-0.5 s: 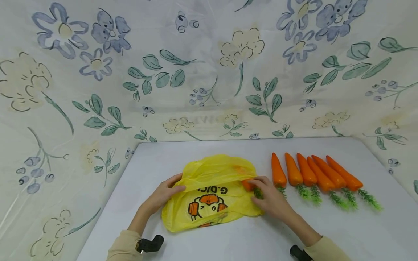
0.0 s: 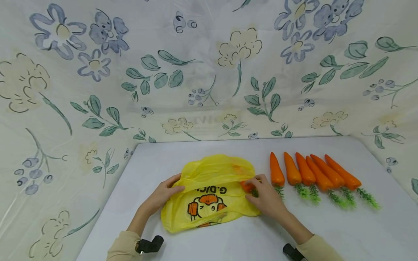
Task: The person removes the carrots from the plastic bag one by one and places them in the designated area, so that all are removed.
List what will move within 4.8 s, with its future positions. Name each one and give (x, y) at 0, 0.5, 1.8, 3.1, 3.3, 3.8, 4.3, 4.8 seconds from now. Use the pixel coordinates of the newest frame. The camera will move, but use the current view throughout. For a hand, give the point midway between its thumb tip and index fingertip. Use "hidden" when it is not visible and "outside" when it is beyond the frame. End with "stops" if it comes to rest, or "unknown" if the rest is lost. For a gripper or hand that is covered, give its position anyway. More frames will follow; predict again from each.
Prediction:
orange toy carrot with green leaves: (244, 181) (244, 180) (244, 185) (242, 189) (240, 190) (239, 192) (244, 191) (255, 183)
right hand: (234, 190) (235, 187) (239, 186) (238, 193) (238, 194) (239, 196) (246, 195) (258, 188)

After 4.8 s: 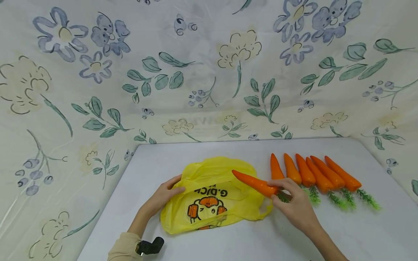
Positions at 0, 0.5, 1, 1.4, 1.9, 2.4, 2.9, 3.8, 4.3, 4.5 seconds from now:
orange toy carrot with green leaves: (255, 183) (264, 179) (278, 172) (294, 164) (308, 160) (321, 162) (340, 162) (354, 170) (353, 172) (352, 173)
right hand: (258, 189) (266, 184) (280, 178) (296, 170) (308, 166) (321, 169) (342, 169) (355, 175) (356, 178) (352, 181)

